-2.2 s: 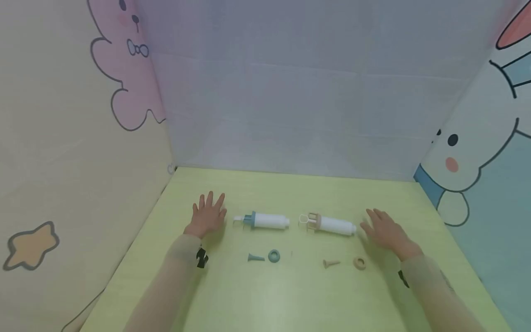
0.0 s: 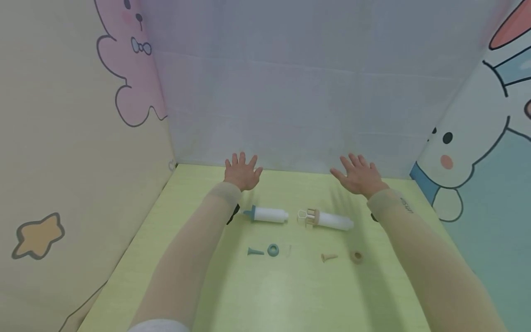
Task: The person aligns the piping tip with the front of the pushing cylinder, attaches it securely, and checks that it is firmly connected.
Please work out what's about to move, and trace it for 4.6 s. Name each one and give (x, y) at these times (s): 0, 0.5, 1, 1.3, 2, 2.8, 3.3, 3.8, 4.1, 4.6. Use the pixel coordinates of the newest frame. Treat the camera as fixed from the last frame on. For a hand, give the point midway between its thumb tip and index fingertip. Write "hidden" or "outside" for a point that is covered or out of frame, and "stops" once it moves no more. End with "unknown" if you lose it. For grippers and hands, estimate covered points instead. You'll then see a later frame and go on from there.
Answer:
blue piping tip: (256, 252) (256, 252) (256, 252) (256, 252) (256, 252) (256, 252) (258, 253) (261, 247) (265, 246) (270, 245)
right hand: (335, 164) (334, 167) (311, 190) (296, 207) (277, 241) (271, 253) (271, 253) (274, 247) stops

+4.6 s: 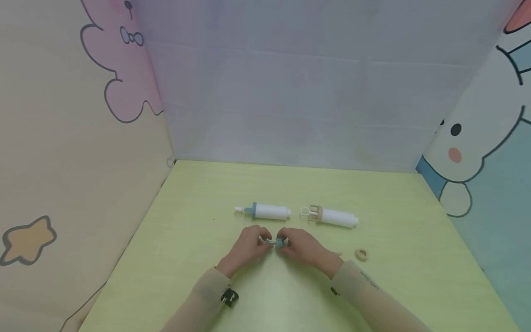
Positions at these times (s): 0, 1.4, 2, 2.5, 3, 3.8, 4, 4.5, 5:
blue piping tip: (271, 243) (274, 238) (278, 237) (283, 235) (285, 235) (288, 235) (289, 237) stops
left hand: (271, 243) (277, 238) (276, 237) (277, 238) (279, 236) (279, 235) (274, 228) (264, 208) (269, 212)

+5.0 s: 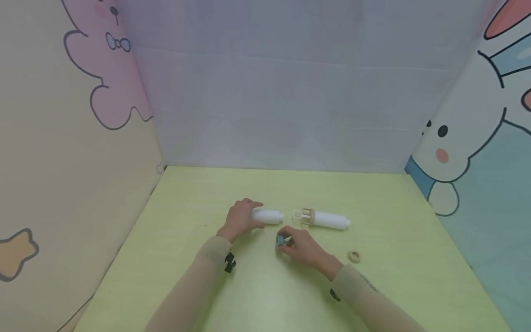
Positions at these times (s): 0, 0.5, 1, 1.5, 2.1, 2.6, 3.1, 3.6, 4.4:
white piping cylinder with blue handle: (262, 217) (262, 216) (260, 219) (258, 219) (259, 227) (260, 229) (265, 230) stops
blue piping tip: (286, 241) (286, 241) (288, 240) (291, 234) (293, 230) (294, 230) (295, 231) (296, 231) hidden
blue coupler ring: (280, 241) (280, 240) (282, 239) (284, 233) (286, 229) stops
left hand: (262, 216) (260, 217) (258, 219) (256, 219) (256, 226) (258, 229) (262, 230) stops
right hand: (277, 243) (277, 243) (278, 241) (280, 236) (281, 232) (283, 232) stops

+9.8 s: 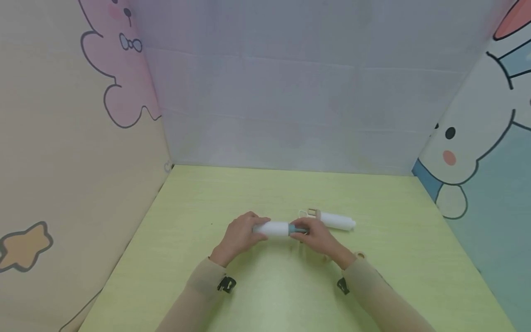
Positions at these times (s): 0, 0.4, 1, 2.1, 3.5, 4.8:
white piping cylinder with blue handle: (269, 229) (264, 225) (260, 223) stops
blue piping tip: (301, 231) (295, 225) (290, 224) stops
blue coupler ring: (291, 229) (287, 225) (281, 223) stops
left hand: (267, 230) (263, 225) (258, 223) (254, 221) (259, 219) (328, 256)
right hand: (288, 231) (284, 225) (278, 224) (275, 222) (276, 222) (345, 251)

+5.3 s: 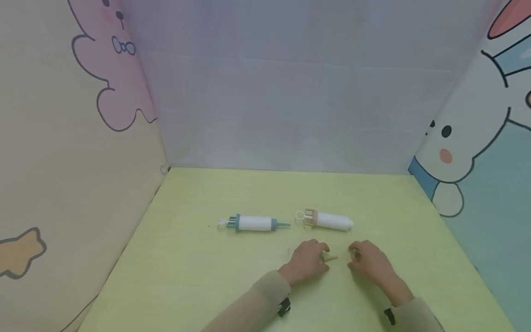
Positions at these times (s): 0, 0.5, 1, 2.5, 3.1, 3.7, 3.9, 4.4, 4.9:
beige coupler ring: (355, 255) (357, 257) (353, 255) (335, 251) (331, 253) stops
right hand: (348, 258) (352, 259) (349, 256) (332, 253) (327, 253) stops

